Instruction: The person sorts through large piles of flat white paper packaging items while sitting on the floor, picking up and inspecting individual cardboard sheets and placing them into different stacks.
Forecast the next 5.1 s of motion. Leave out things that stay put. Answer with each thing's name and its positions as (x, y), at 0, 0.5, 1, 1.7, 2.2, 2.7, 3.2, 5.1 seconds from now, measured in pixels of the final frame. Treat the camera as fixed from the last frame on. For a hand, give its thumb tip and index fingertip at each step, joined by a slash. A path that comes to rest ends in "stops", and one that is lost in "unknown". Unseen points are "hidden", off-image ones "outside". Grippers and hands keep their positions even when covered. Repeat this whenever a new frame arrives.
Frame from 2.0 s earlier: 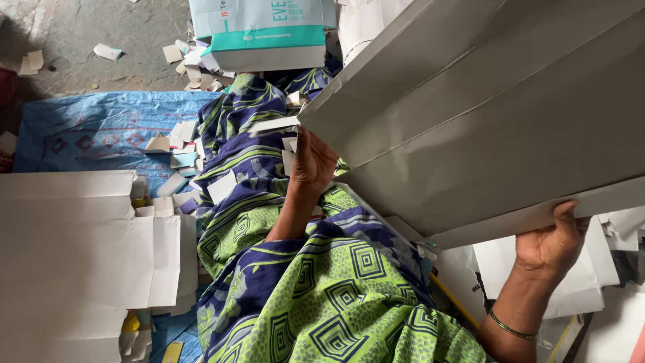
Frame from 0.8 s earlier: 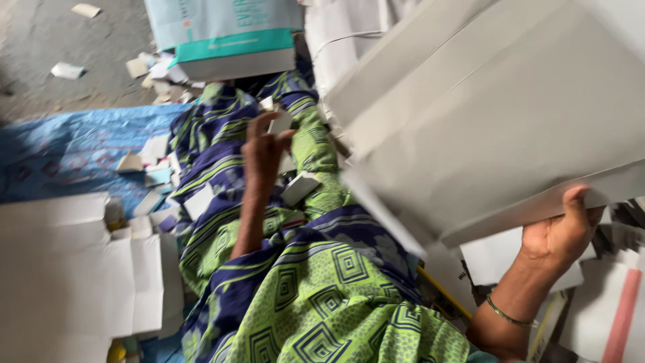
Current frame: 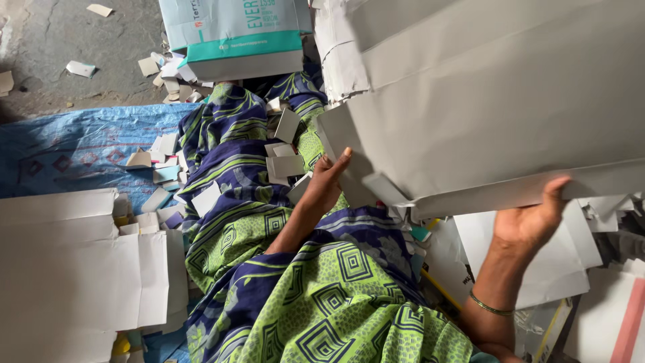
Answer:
flattened white cardboard box: (489, 101) (501, 99) (479, 84) (486, 79) (492, 80) (521, 77) (404, 117) (449, 101)
left hand: (349, 156)/(352, 150) (353, 160)/(343, 144) (396, 199)/(389, 179) (375, 179)/(370, 171) (385, 198)/(376, 198) (358, 179)/(336, 184) (311, 148)/(308, 124) (409, 46)/outside
right hand: (559, 179)/(561, 159) (554, 169)/(563, 151) (515, 159)/(525, 152) (513, 157)/(526, 138) (538, 140)/(552, 136) (571, 148)/(589, 133) (547, 111)/(523, 115) (577, 99)/(611, 81)

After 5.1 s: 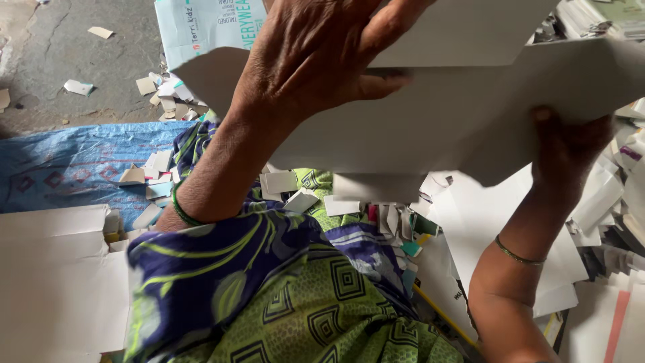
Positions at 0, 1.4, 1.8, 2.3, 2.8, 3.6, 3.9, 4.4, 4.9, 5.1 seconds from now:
flattened white cardboard box: (423, 116) (542, 67) (357, 174) (341, 181) (350, 174) (374, 182) (384, 187) (403, 159) (397, 138) (404, 139)
left hand: (383, 68)/outside (395, 126)/(411, 79) (357, 251)/(379, 243) (324, 196)/(327, 195) (281, 148)/(276, 147) (295, 153)/(300, 146) (314, 161)/(329, 153) (323, 159)/(320, 142) (343, 181)/(341, 182) (335, 171)/(333, 174)
right hand: (537, 111)/(565, 95) (545, 70)/(552, 60) (452, 183)/(452, 172) (414, 172)/(424, 156) (415, 179)/(438, 163) (589, 123)/(612, 94) (533, 179)/(503, 96) (516, 93)/(536, 69) (550, 45)/(531, 36) (545, 41)/(561, 24)

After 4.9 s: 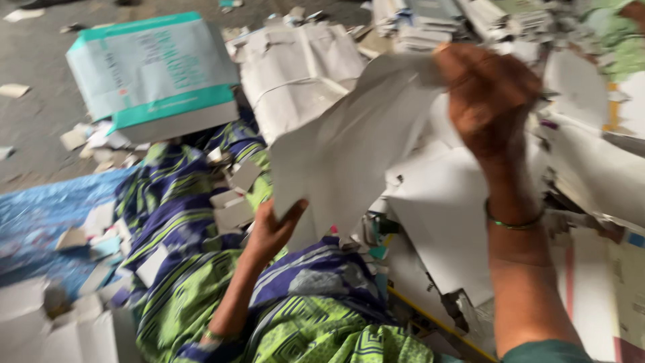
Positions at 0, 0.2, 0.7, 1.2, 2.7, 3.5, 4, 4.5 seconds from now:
flattened white cardboard box: (348, 151) (357, 150) (261, 116) (164, 186) outside (66, 284) stops
flattened white cardboard box: (453, 217) (453, 217) (453, 217) (453, 217) (453, 217) (453, 217) (453, 217) (446, 189)
left hand: (302, 202)/(301, 202) (294, 193)/(293, 195) (175, 197)/(180, 191) (95, 292)/(105, 285) outside outside (291, 243)/(294, 229) (289, 237)/(293, 229)
right hand: (462, 54)/(442, 48) (457, 49)/(467, 34) (406, 140)/(382, 129) (256, 197)/(262, 182) (244, 284)/(230, 280) (275, 235)/(268, 232) (423, 212)/(441, 179) (433, 226)/(432, 200)

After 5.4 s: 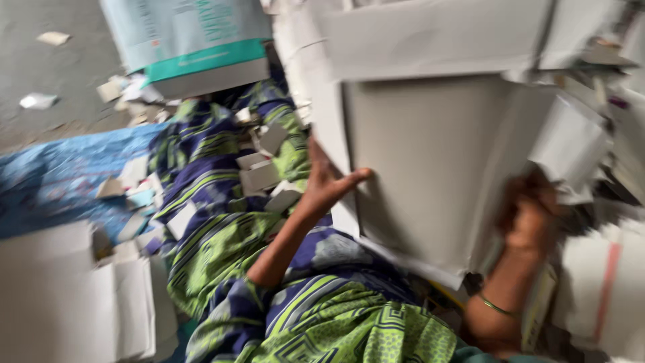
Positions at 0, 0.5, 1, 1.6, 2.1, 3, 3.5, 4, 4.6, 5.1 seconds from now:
flattened white cardboard box: (428, 151) (422, 124) (423, 102) (462, 87) (530, 88) (348, 71) (354, 116) (357, 132) (380, 126) (389, 67)
left hand: (366, 172)/(320, 122) (333, 151)/(312, 118) (310, 117)/(313, 99) (319, 163)/(320, 161) (287, 173)/(287, 157) (268, 153)/(245, 119) (252, 173)/(220, 139) (231, 160)/(227, 151) (238, 166)/(235, 148) (307, 166)/(326, 161)
right hand: (521, 171)/(527, 166) (488, 160)/(498, 146) (505, 121)/(520, 110) (518, 129)/(536, 118) (550, 140)/(577, 141) (397, 170)/(400, 156) (461, 164)/(454, 155) (468, 160)/(477, 150) (476, 153)/(486, 143) (431, 140)/(421, 131)

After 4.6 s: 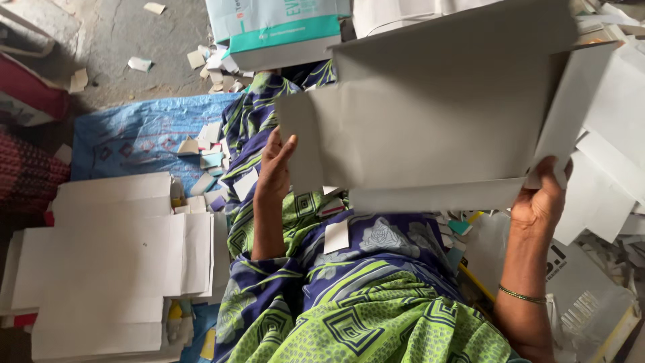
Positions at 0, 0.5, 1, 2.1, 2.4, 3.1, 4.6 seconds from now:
flattened white cardboard box: (438, 116) (454, 56) (380, 77) (416, 73) (416, 71) (437, 51) (456, 47)
left hand: (292, 141)/(291, 124) (356, 149)/(376, 148) (334, 128)/(313, 122) (291, 133)/(288, 110) (277, 123)/(277, 102) (321, 136)/(329, 125) (227, 125)/(243, 111)
right hand: (542, 161)/(557, 152) (492, 140)/(482, 129) (413, 182)/(408, 166) (490, 108)/(502, 98) (512, 96)/(524, 99) (495, 94)/(512, 75) (502, 107)/(524, 92)

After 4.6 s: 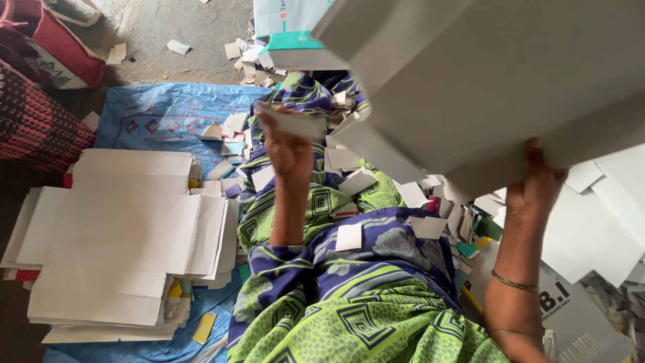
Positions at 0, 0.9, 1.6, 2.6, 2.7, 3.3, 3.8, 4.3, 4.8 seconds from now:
flattened white cardboard box: (494, 81) (489, 91) (508, 99) (389, 173) (380, 172) (368, 179) (375, 134) (427, 99) (409, 152)
torn white cardboard strip: (292, 122) (305, 130) (305, 130) hidden hidden hidden hidden hidden hidden
left hand: (265, 120)/(282, 109) (358, 141)/(355, 132) (351, 151)/(355, 148) (266, 146)/(275, 139) (264, 148)/(273, 141) (258, 144)/(266, 135) (249, 121)/(255, 110) (302, 139)/(308, 124) (331, 153)/(333, 150)
right hand: (531, 144)/(555, 132) (519, 160)/(538, 142) (541, 160)/(553, 145) (502, 188)/(480, 184) (506, 189)/(494, 176) (497, 195)/(463, 182) (528, 184)/(543, 150) (611, 102)/outside (514, 168)/(559, 125)

